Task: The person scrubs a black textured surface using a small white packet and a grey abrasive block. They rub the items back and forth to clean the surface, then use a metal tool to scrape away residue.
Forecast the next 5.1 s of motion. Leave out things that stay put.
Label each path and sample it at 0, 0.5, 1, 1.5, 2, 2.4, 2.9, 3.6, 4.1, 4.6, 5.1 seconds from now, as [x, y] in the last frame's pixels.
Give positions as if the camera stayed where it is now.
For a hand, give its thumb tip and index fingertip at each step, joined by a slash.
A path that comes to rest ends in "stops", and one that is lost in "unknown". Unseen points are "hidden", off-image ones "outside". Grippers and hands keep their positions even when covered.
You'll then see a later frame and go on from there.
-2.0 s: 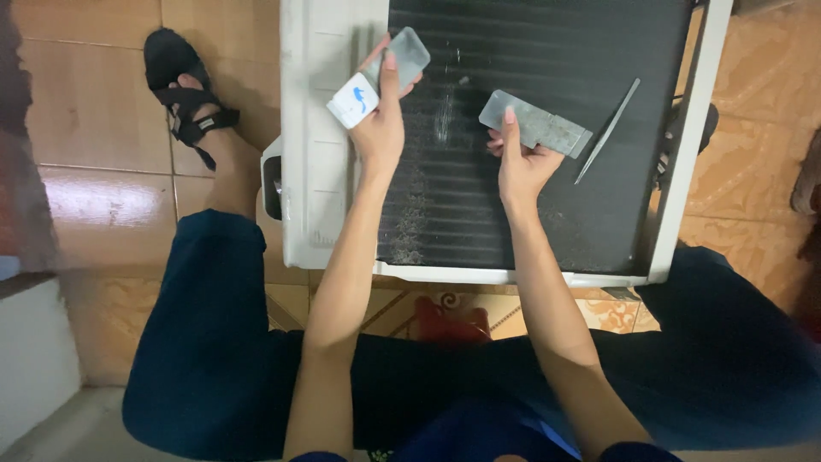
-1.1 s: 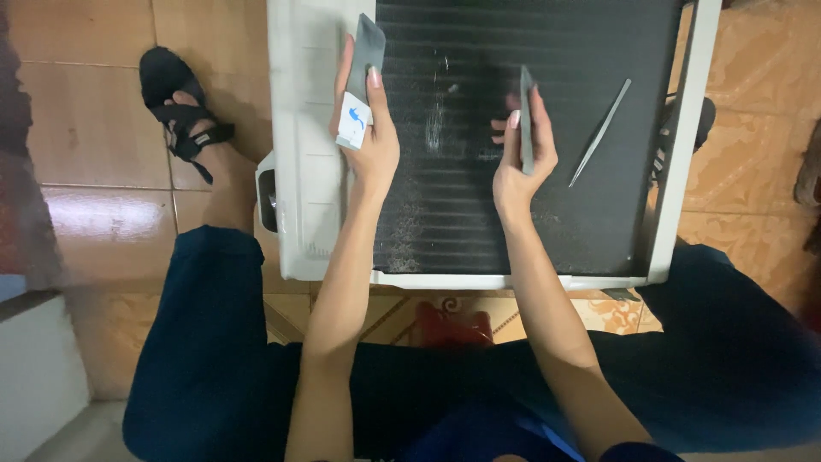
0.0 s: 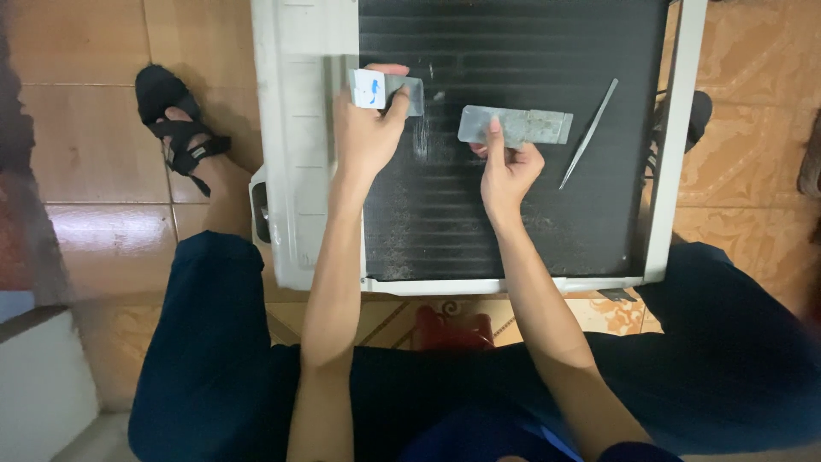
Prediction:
grey scraper with white and blue label: [386, 94] [386, 61] [392, 69] [384, 59] [392, 59] [403, 54] stops
plain grey flat scraper: [516, 126] [510, 129] [511, 126] [511, 125] [510, 124] [508, 122] [506, 123] [475, 64] [466, 62] [467, 65] [472, 67]
left hand: [402, 94]/[406, 74] [401, 62]/[403, 37] [406, 70]/[410, 46] [401, 55]/[398, 29] [408, 56]/[409, 30] [417, 52]/[418, 31] [418, 60]/[414, 51] stops
right hand: [495, 126]/[485, 135] [489, 132]/[481, 141] [491, 127]/[482, 139] [490, 126]/[480, 137] [488, 123]/[479, 137] [486, 123]/[476, 137] [486, 123]/[475, 135] [449, 67]/[455, 106] [444, 69]/[451, 97] [440, 73]/[445, 96] [448, 70]/[445, 94]

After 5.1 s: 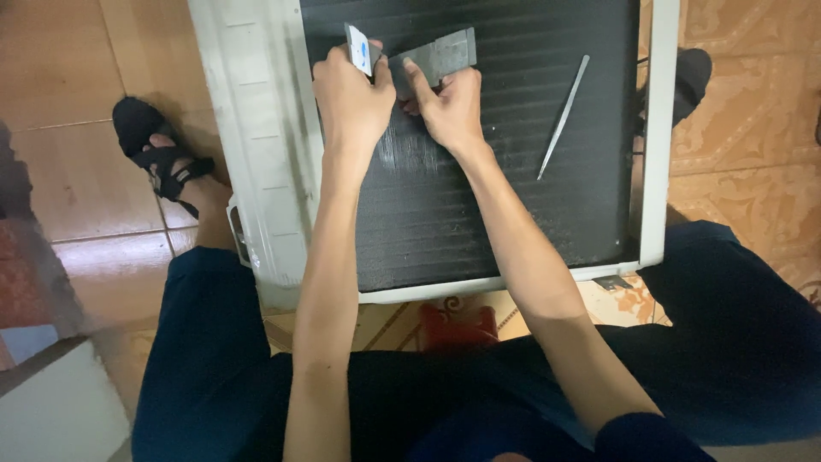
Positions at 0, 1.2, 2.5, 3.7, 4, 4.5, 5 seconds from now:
grey scraper with white and blue label: [364, 53] [346, 51] [348, 55] [361, 54] [356, 62] [363, 72] [354, 64]
plain grey flat scraper: [432, 62] [445, 62] [459, 59] [452, 58] [431, 63] [440, 57] [432, 61]
left hand: [378, 63]/[378, 55] [366, 56]/[366, 43] [366, 46]/[362, 25] [373, 64]/[372, 55] [369, 70]/[368, 63] [372, 75]/[374, 61] [369, 68]/[371, 55]
right hand: [408, 67]/[410, 91] [419, 67]/[419, 91] [432, 58]/[425, 71] [427, 61]/[421, 83] [408, 70]/[425, 104] [414, 61]/[416, 88] [408, 68]/[412, 88]

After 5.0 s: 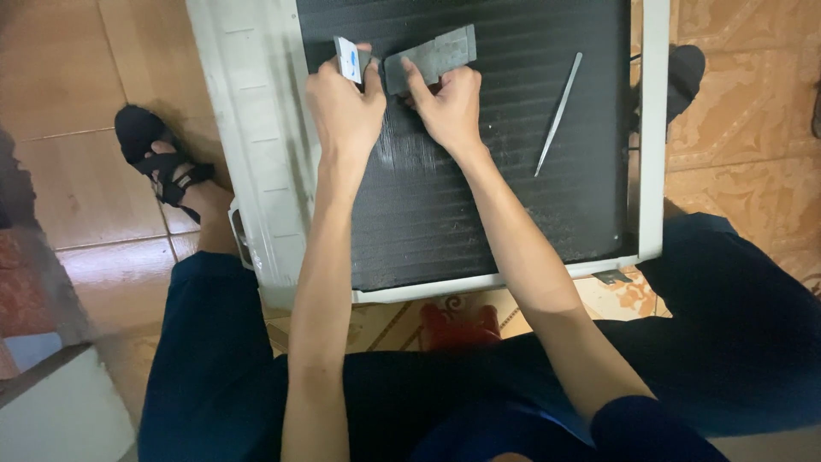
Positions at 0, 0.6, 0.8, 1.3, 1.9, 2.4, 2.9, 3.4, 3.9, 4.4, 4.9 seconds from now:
plain grey flat scraper: [430, 59] [428, 61] [427, 56] [420, 57] [421, 53] [421, 52] [408, 49] [422, 57] [421, 58] [447, 43] [465, 45]
left hand: [369, 67]/[370, 54] [368, 64]/[366, 57] [366, 62]/[365, 57] [366, 61]/[365, 53] [365, 63]/[366, 55] [365, 62]/[366, 52] [369, 61]/[368, 52] [371, 64]/[372, 57] [370, 66]/[370, 55] [370, 65]/[357, 76] [370, 71]/[370, 59]
right hand: [406, 66]/[411, 86] [404, 67]/[411, 90] [405, 65]/[412, 88] [399, 65]/[412, 93] [400, 61]/[412, 89] [399, 58]/[410, 87] [389, 63]/[403, 82] [397, 64]/[398, 85] [398, 66]/[405, 100] [422, 46]/[415, 67] [440, 48]/[432, 71]

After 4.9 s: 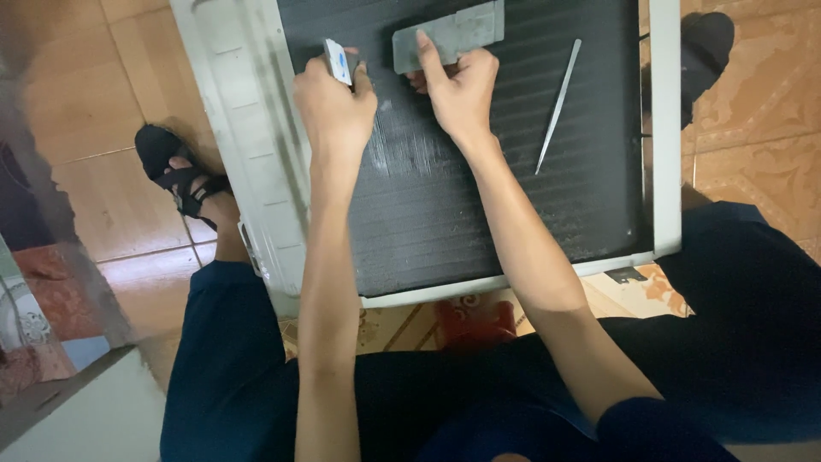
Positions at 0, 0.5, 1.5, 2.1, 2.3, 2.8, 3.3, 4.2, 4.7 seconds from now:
grey scraper with white and blue label: [343, 64] [327, 79] [331, 80] [333, 76] [335, 75] [341, 73] stops
plain grey flat scraper: [448, 36] [433, 46] [426, 48] [425, 49] [425, 48] [411, 56] [409, 58] stops
right hand: [421, 42]/[417, 66] [406, 57]/[406, 73] [402, 59]/[403, 80] [402, 60]/[407, 85] [401, 60]/[405, 83] [388, 67]/[413, 99] [386, 67]/[403, 96] [387, 70]/[413, 110] [388, 71]/[406, 108]

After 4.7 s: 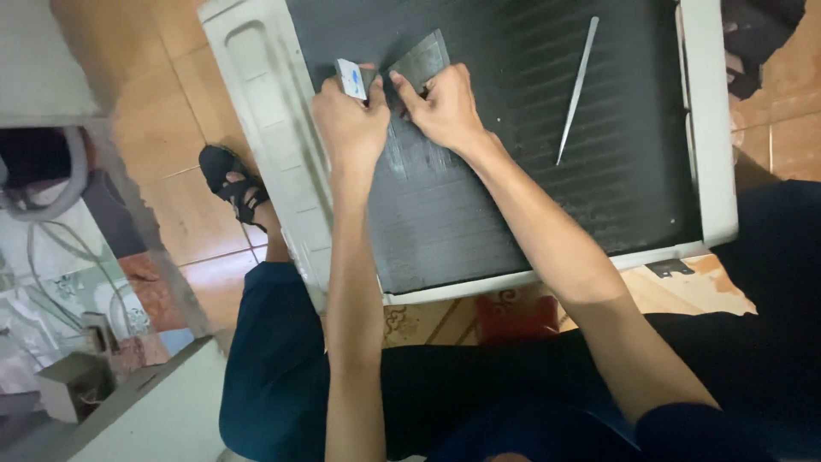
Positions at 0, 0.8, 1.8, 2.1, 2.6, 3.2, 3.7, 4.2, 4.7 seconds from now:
grey scraper with white and blue label: [358, 81] [345, 75] [343, 81] [346, 81] [346, 80] [347, 79] [349, 72] [363, 64] [319, 78]
plain grey flat scraper: [416, 67] [481, 63] [455, 55] [454, 55] stops
left hand: [375, 84]/[370, 76] [363, 77]/[360, 64] [354, 75]/[348, 60] [357, 73]/[350, 56] [355, 73]/[350, 58] [357, 71]/[351, 55] [358, 73]/[355, 57] [370, 78]/[366, 68] [334, 75]/[328, 56]
right hand: [396, 76]/[416, 111] [455, 62]/[450, 80] [427, 59]/[432, 73] [428, 59]/[432, 76] [426, 58]/[431, 74] [428, 57]/[432, 76] [421, 60]/[428, 75] [422, 59]/[429, 77] [424, 55]/[433, 85]

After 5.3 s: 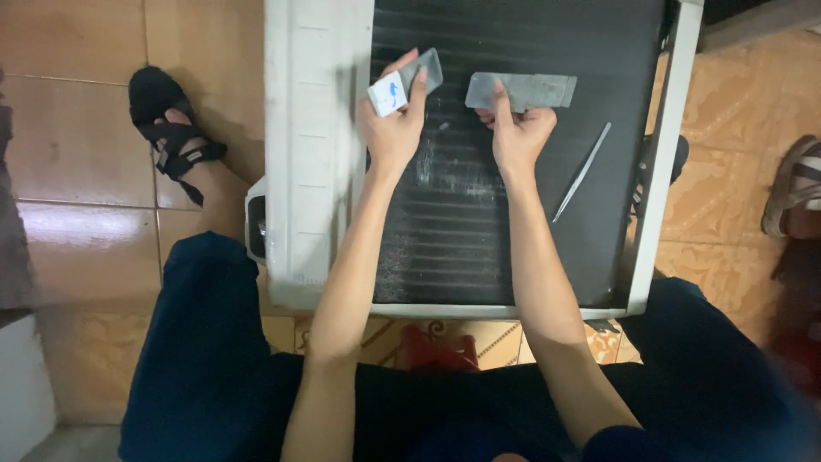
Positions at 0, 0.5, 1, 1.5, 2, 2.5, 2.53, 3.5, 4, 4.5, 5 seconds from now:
plain grey flat scraper: [521, 91] [522, 92] [521, 90] [480, 84] [477, 86] [475, 76] [475, 78] [474, 79] [459, 78] [460, 80] [482, 89]
left hand: [423, 79]/[418, 57] [415, 97]/[415, 75] [422, 91]/[422, 77] stops
right hand: [501, 87]/[493, 104] [499, 86]/[490, 101] [498, 85]/[490, 105] [455, 81]/[453, 107] [452, 81]/[451, 105] [453, 76]/[456, 95] [453, 76]/[456, 95] [450, 77]/[455, 98] [443, 80]/[451, 101] [441, 84]/[448, 99] [459, 87]/[461, 101]

